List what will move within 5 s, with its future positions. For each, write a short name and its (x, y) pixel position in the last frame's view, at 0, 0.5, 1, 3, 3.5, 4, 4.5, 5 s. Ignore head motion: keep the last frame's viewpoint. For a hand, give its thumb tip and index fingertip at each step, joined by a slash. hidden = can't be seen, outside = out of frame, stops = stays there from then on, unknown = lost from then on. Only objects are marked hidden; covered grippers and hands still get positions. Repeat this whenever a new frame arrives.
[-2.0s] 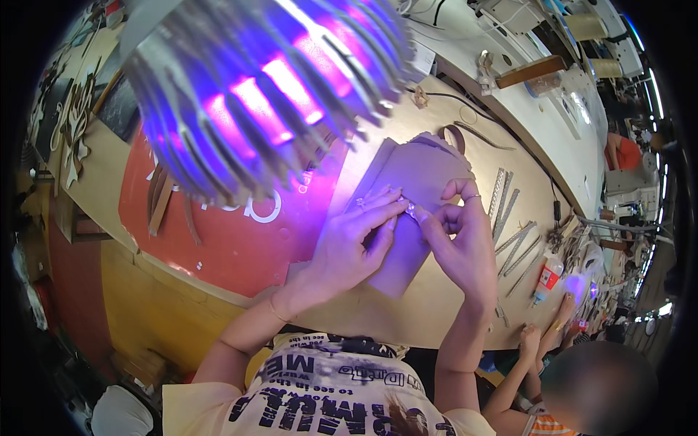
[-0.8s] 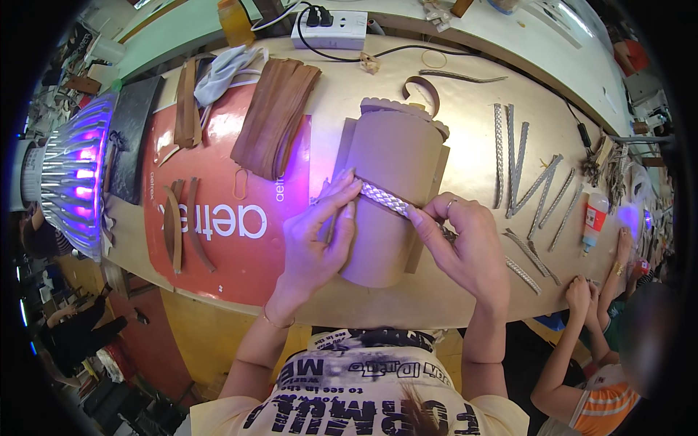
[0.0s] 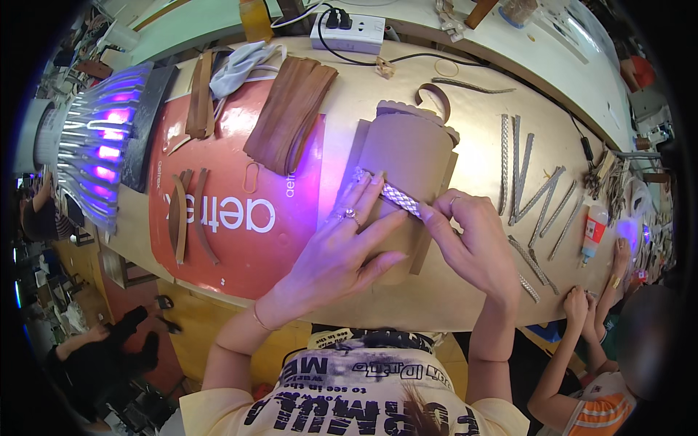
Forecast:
left hand: (397, 261)/(401, 211) (401, 266)/(403, 214) (399, 266)/(401, 213) (390, 274)/(371, 198) (396, 276)/(385, 205) (408, 280)/(403, 219) stops

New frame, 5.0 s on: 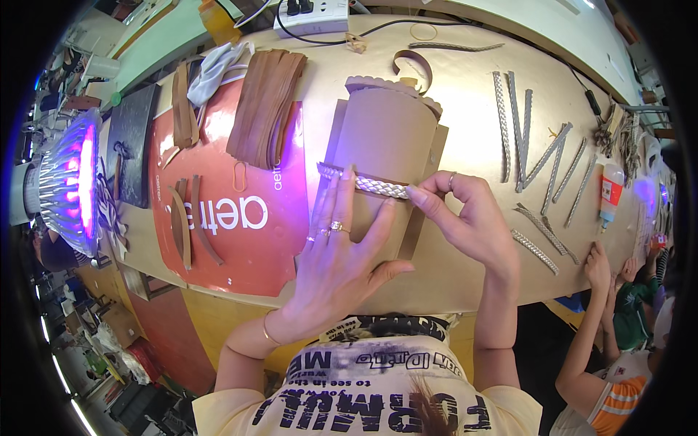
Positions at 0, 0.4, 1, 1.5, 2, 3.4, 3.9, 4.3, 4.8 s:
silver braid on brown leather backing: (375, 186) (373, 188) (367, 184) (366, 182) (387, 163) (393, 164) (427, 202) (261, 180) (187, 206)
left hand: (406, 267)/(391, 201) (406, 270)/(389, 202) (408, 263)/(391, 187) (370, 242)/(336, 165) (368, 186)/(344, 145) (405, 191)/(383, 154) (404, 233)/(393, 205) (242, 213)/(235, 195) (182, 223)/(176, 220)
right hand: (412, 194)/(418, 203) (406, 193)/(410, 201) (414, 191)/(420, 205) (362, 260)/(384, 187) (437, 201)/(415, 191) (410, 235)/(425, 173) (446, 216)/(446, 201) (448, 225)/(470, 189) (475, 225)/(488, 205)

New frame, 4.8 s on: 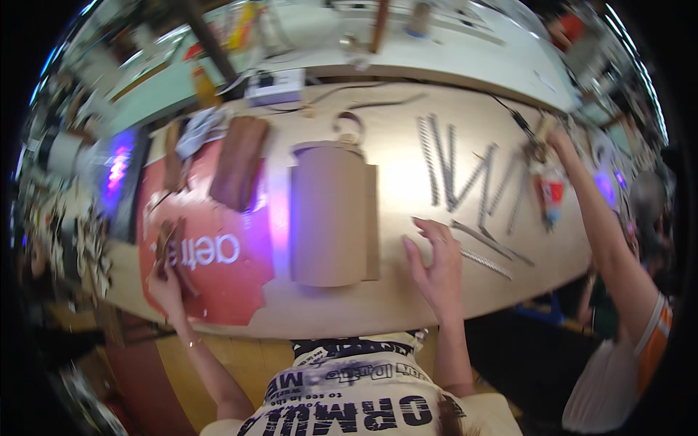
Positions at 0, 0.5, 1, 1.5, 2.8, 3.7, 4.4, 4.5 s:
silver braid on brown leather backing: (169, 249) (168, 263) stops
silver braided strip: (481, 239) (484, 239) (475, 240) (335, 233) (249, 177) (295, 184) (371, 172) (368, 172)
left hand: (163, 263)/(158, 260) (200, 225)/(192, 212) (251, 223)/(245, 206) (336, 247)/(333, 221) (186, 183)/(179, 167) (258, 185)/(256, 177) (264, 127)/(267, 118) (264, 130)/(264, 124)
right hand: (412, 242)/(421, 223) (489, 241)/(493, 238) (459, 227)/(464, 219) (341, 251)/(343, 222) (278, 192)/(283, 180) (307, 195)/(304, 151) (368, 173)/(378, 178) (369, 174)/(379, 179)

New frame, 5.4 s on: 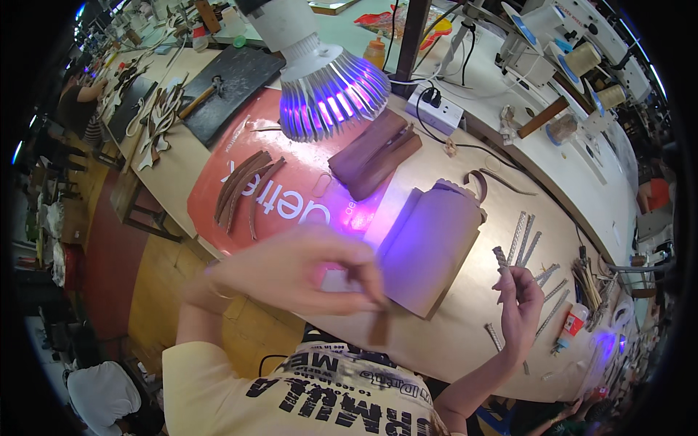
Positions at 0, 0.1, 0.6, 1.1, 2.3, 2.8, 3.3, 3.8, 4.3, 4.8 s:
silver braided strip: (504, 267) (521, 284) (502, 262) (467, 269) (434, 240) (434, 221) (472, 199) (464, 211) (449, 264) (442, 253)
brown leather strip: (380, 324) (481, 343) (443, 233) (434, 243) (423, 241) (412, 237) (424, 247) (421, 244) (425, 253) (432, 243)
left hand: (369, 306)/(371, 301) (460, 313)/(456, 308) (427, 230)/(425, 234) (415, 232)/(418, 239) (417, 243)/(428, 241) (417, 241)/(428, 230) (411, 230)/(432, 217) (416, 216)/(428, 215) (430, 261)/(429, 241) (421, 248)/(426, 242)
right hand: (507, 272)/(502, 275) (524, 289)/(518, 290) (505, 267)/(500, 266) (474, 270)/(466, 279) (441, 243)/(440, 255) (399, 171)/(393, 181) (505, 178)/(521, 167) (501, 207)/(523, 197) (461, 272)/(464, 270) (448, 257)/(448, 258)

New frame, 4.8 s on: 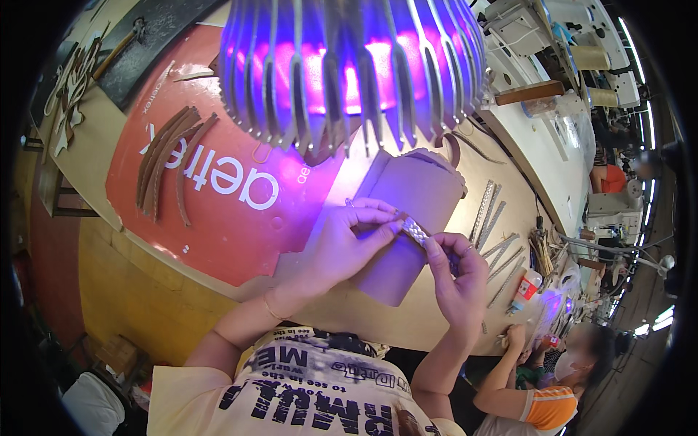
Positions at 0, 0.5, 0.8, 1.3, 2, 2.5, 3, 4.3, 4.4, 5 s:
silver braided strip: (420, 235) (405, 223) (405, 221) (406, 224) (405, 223) (403, 222) (402, 222) (413, 231) (418, 233) (409, 233)
brown leather strip: (408, 223) (404, 215) (406, 216) (408, 218) (406, 219) (405, 218) (402, 218) (412, 227) (418, 228) (406, 238)
left hand: (394, 229)/(399, 219) (385, 222)/(395, 215) (385, 220)/(394, 214) (384, 216)/(394, 213) (381, 218)/(392, 214) (380, 210)/(389, 213) (381, 208)/(387, 210) (394, 258)/(401, 226) (391, 255)/(398, 222) (382, 246)/(391, 214)
right hand: (429, 243)/(426, 241) (412, 226)/(414, 227) (413, 225)/(415, 227) (412, 228)/(413, 230) (412, 225)/(413, 227) (409, 225)/(412, 228) (415, 229)/(426, 217) (420, 237)/(433, 231) (436, 246)/(443, 250) (425, 243)/(421, 250)

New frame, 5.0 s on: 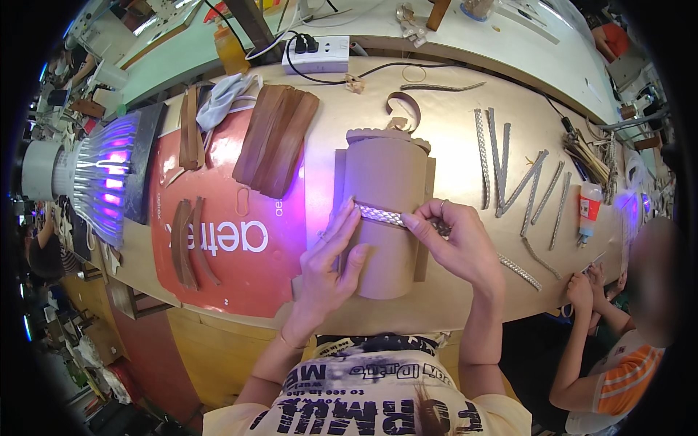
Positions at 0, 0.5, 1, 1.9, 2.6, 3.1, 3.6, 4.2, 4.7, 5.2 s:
silver braided strip: (385, 216) (375, 226) (394, 227) (384, 231) (380, 234) (370, 217) (373, 211) (397, 217) (390, 228) (362, 228)
brown leather strip: (384, 222) (376, 219) (392, 222) (384, 225) (380, 228) (369, 222) (372, 216) (396, 224) (392, 222) (363, 234)
left hand: (360, 242)/(356, 207) (346, 244)/(335, 207) (382, 273)/(366, 221) (369, 272)/(356, 222) (366, 272)/(353, 223) (356, 262)/(341, 214) (353, 256)/(343, 210) (366, 262)/(356, 212) (371, 267)/(358, 218) (412, 284)/(403, 234)
right hand: (405, 219)/(416, 226) (400, 229)/(413, 237) (418, 229)/(428, 236) (409, 226)/(409, 237) (410, 223)/(416, 239) (396, 217)/(404, 229) (397, 215)/(401, 226) (460, 213)/(424, 227) (432, 233)/(423, 237) (421, 226)/(426, 215)

